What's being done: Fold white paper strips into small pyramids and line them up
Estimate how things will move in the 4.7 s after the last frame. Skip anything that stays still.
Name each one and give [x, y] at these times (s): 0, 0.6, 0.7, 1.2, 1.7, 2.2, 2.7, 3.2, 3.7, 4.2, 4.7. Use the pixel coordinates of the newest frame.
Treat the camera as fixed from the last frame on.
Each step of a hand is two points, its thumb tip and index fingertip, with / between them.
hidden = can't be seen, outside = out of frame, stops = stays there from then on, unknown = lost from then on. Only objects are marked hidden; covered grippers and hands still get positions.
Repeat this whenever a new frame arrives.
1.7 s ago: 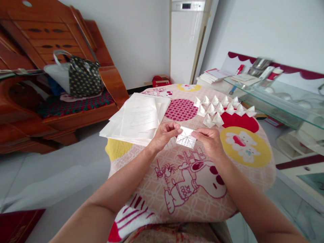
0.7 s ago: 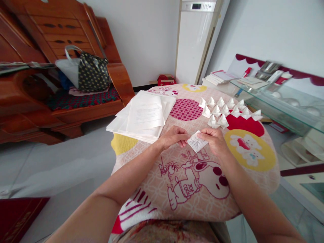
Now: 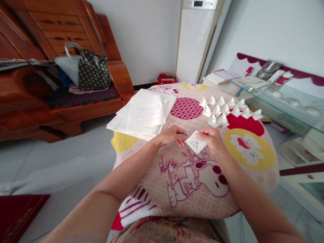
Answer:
small folded white paper: [196, 142] [193, 142] [193, 142] [193, 142] [192, 142] [190, 139] [190, 138] [193, 139] [195, 139] [192, 131] [185, 136]
left hand: [190, 140]/[188, 142] [196, 137]/[189, 142] [197, 138]/[188, 142] [197, 141]/[188, 142] [191, 142]/[189, 142] [190, 138]/[187, 141] [188, 137]/[187, 140] [189, 139]/[189, 141] [188, 135]/[191, 131] [187, 130]/[185, 128] [182, 135]/[185, 137]
right hand: [195, 135]/[198, 139] [192, 133]/[194, 136] [192, 133]/[194, 136] [192, 133]/[195, 137] [191, 135]/[194, 138] [191, 139]/[192, 142] [196, 138]/[199, 142] [191, 138]/[191, 141] [194, 138]/[194, 139] [193, 136]/[193, 136] [192, 140]/[190, 145]

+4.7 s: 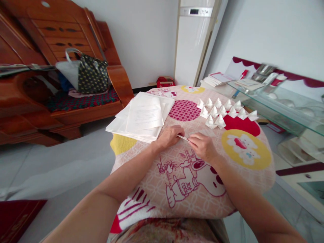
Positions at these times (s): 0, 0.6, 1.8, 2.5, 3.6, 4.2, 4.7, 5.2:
small folded white paper: [183, 138] [181, 144] [183, 142] [182, 142] [184, 144] [184, 143] [184, 141] [191, 142]
left hand: [180, 136]/[183, 138] [175, 145]/[179, 149] [177, 142]/[175, 145] [176, 141]/[174, 144] [180, 142]/[185, 146] [176, 141]/[184, 140] [182, 145]/[190, 134] [185, 143]/[182, 146]
right hand: [190, 141]/[188, 146] [185, 149]/[188, 156] [187, 144]/[191, 147] [187, 144]/[190, 147] [187, 145]/[189, 145] [189, 143]/[191, 144] [185, 145]/[190, 147] [191, 143]/[195, 148]

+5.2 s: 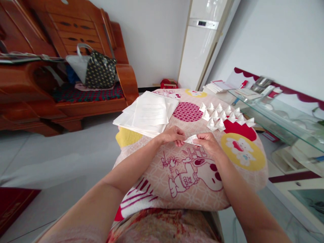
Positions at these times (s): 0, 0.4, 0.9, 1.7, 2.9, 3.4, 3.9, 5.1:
left hand: [188, 141]/[184, 143] [183, 149]/[182, 149] [187, 146]/[185, 147] [184, 143]/[184, 143] [190, 141]/[186, 141] [191, 144]/[187, 144] [190, 141]/[187, 143] [191, 134]/[189, 139]

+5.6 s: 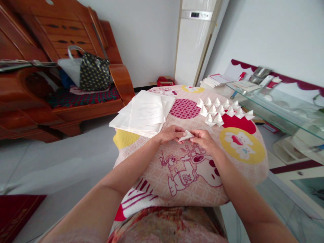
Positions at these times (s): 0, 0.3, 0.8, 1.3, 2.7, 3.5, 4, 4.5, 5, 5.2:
left hand: [189, 136]/[187, 137] [189, 137]/[189, 137] [189, 137]/[189, 134] [189, 138]/[188, 135] [188, 130]/[183, 135] [186, 131]/[184, 134] [187, 131]/[184, 133] [189, 131]/[188, 134] [191, 128]/[189, 134] [191, 129]/[189, 134]
right hand: [190, 140]/[185, 135] [190, 140]/[185, 132] [190, 138]/[186, 131] [191, 137]/[189, 129] [190, 135]/[188, 132] [190, 133]/[187, 128] [190, 134]/[187, 129] [188, 136]/[183, 130] [188, 134]/[184, 128] [190, 134]/[186, 128]

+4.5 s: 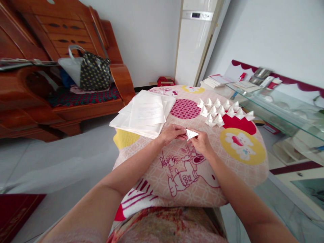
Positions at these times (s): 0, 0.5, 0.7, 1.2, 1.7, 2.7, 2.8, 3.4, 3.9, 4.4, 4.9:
small folded white paper: [191, 134] [189, 135] [189, 136] [187, 136] [186, 135] [185, 135] [185, 135] [187, 133] [186, 133] [186, 135] [187, 142]
left hand: [190, 131]/[188, 134] [191, 128]/[189, 135] [192, 129]/[189, 134] [190, 132]/[189, 134] [188, 130]/[186, 133] [185, 131]/[184, 135] [185, 130]/[184, 135] [187, 126]/[186, 134] [187, 128]/[183, 135] [190, 130]/[182, 134] [194, 137]/[186, 140]
right hand: [188, 136]/[183, 131] [189, 134]/[184, 129] [190, 135]/[186, 128] [190, 137]/[186, 126] [190, 133]/[188, 133] [185, 137]/[187, 142] [184, 137]/[187, 142] [188, 136]/[191, 142] stops

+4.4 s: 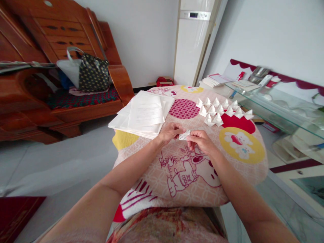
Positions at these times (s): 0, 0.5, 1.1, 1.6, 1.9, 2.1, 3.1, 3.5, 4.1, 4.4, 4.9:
small folded white paper: [185, 135] [186, 142] [184, 135] [185, 133] [187, 131] [186, 132] [184, 143] stops
left hand: [189, 130]/[181, 134] [193, 137]/[185, 140] [187, 130]/[180, 135] [186, 128]/[180, 135] [188, 131]/[181, 136] [187, 131]/[180, 138] [182, 138]/[181, 138] [179, 143]/[181, 144] [180, 143]/[181, 148] [180, 141]/[180, 145] [179, 138]/[177, 142]
right hand: [186, 137]/[190, 143] [190, 138]/[191, 141] [186, 138]/[188, 142] [186, 137]/[190, 142] [187, 135]/[189, 140] [187, 136]/[188, 140] [191, 142]/[185, 145] [188, 145]/[187, 149] [186, 144]/[187, 151] [187, 141]/[188, 148] [186, 139]/[187, 143]

